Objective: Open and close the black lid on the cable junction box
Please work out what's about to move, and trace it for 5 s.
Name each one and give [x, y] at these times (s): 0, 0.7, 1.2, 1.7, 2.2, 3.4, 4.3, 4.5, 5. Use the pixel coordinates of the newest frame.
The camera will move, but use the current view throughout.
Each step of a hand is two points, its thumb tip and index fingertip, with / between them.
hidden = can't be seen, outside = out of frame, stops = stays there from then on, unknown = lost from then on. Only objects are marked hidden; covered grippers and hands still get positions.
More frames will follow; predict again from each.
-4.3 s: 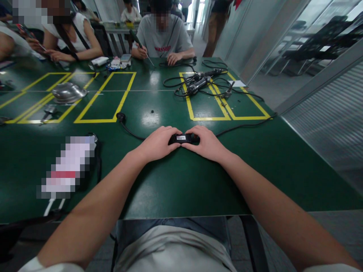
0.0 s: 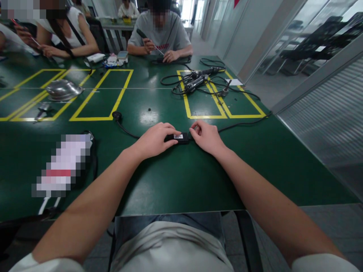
black junction box lid with white label: [178, 138] [175, 129] [166, 127] [166, 127] [166, 127] [178, 135] stops
left hand: [176, 141]/[181, 136] [171, 132]/[173, 117] [164, 127]/[156, 135] [167, 128]/[157, 140] [167, 129]/[158, 140] [176, 138]/[181, 132] [176, 143]/[180, 133] stops
right hand: [190, 130]/[190, 131] [190, 130]/[190, 135] [187, 131]/[198, 142] [186, 129]/[198, 139] [186, 130]/[198, 139] [189, 127]/[191, 137] [179, 141]/[180, 136] stops

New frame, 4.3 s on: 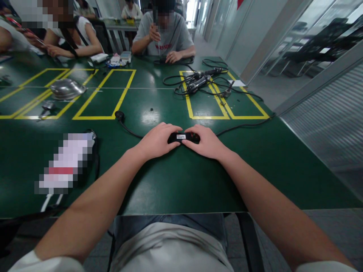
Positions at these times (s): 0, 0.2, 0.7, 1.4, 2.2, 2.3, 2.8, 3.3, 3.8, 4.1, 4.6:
black junction box lid with white label: [180, 138] [181, 138] [181, 138] [181, 138] [171, 126] [170, 128] [170, 128] [170, 128] [170, 128] [172, 116] [181, 137]
left hand: [178, 143]/[181, 133] [178, 143]/[182, 135] [178, 143]/[182, 135] [178, 143]/[182, 135] [168, 131]/[171, 124] [166, 131]/[170, 125] [165, 130]/[158, 140] [167, 129]/[159, 140] [166, 133]/[169, 120] [169, 126]/[168, 106] [176, 143]/[182, 130]
right hand: [181, 142]/[182, 137] [181, 145]/[181, 136] [180, 144]/[180, 136] [180, 144]/[180, 137] [187, 131]/[190, 134] [190, 128]/[196, 137] [189, 131]/[200, 142] [189, 131]/[201, 142] [190, 130]/[197, 140] [194, 128]/[196, 138] [191, 128]/[193, 136]

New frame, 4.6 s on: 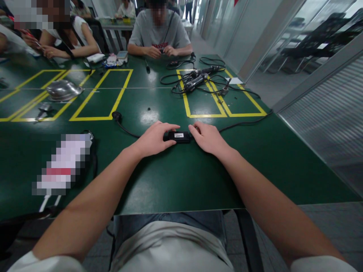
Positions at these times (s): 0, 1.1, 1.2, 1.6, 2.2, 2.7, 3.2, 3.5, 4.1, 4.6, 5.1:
black junction box lid with white label: [179, 136] [169, 126] [169, 126] [169, 126] [169, 126] [169, 126] [180, 131] [179, 137] [179, 137] [178, 139] [177, 141]
left hand: [174, 142]/[180, 129] [164, 125]/[157, 134] [165, 128]/[156, 140] [166, 127]/[156, 139] [165, 130]/[157, 140] [166, 130]/[168, 122] [172, 134]/[181, 129] [174, 141]/[180, 138] [174, 144]/[179, 135] [174, 146]/[176, 139] [173, 147]/[175, 141]
right hand: [189, 126]/[191, 134] [191, 127]/[199, 140] [191, 128]/[199, 141] [191, 127]/[200, 139] [190, 129]/[199, 140] [190, 129]/[196, 137] [193, 124]/[194, 130] [185, 132]/[186, 135] [179, 144]/[181, 137] [178, 147]/[180, 139] [177, 148]/[180, 141]

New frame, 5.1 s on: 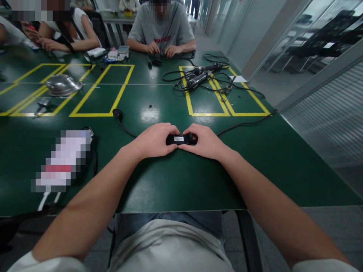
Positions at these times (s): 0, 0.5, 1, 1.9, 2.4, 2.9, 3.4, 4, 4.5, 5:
black junction box lid with white label: [179, 140] [179, 131] [179, 131] [179, 131] [179, 131] [179, 131] [179, 131] [179, 130] stops
left hand: [174, 145]/[177, 139] [175, 138]/[179, 130] [169, 133]/[176, 128] [169, 130]/[159, 141] [168, 128]/[171, 124] [163, 128]/[166, 132] [165, 128]/[167, 126] [166, 133]/[169, 128] [168, 135]/[170, 129] [171, 134]/[171, 126]
right hand: [178, 147]/[182, 140] [181, 137]/[180, 130] [185, 133]/[181, 127] [187, 131]/[200, 142] [192, 127]/[188, 133] [191, 127]/[192, 137] [190, 127]/[189, 130] [188, 134]/[185, 128] stops

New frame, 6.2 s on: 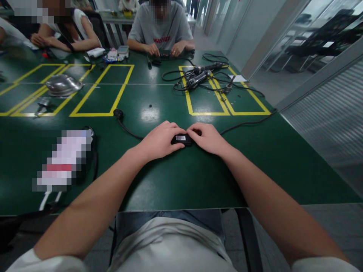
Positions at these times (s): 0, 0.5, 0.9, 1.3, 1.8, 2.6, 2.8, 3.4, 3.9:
black junction box lid with white label: [180, 139] [181, 138] [181, 139] [181, 139] [182, 139] [170, 129] stops
left hand: [182, 145]/[186, 136] [183, 146]/[185, 136] [183, 146]/[185, 136] [183, 146]/[186, 135] [182, 145]/[187, 135] [167, 128]/[165, 125] [167, 133]/[157, 142] [169, 135]/[159, 142] [168, 133]/[171, 127]
right hand: [186, 132]/[184, 137] [186, 133]/[185, 139] [186, 134]/[184, 139] [186, 133]/[184, 139] [187, 133]/[184, 139] [189, 131]/[198, 142] [189, 133]/[201, 145] [186, 133]/[200, 144] [187, 132]/[198, 143]

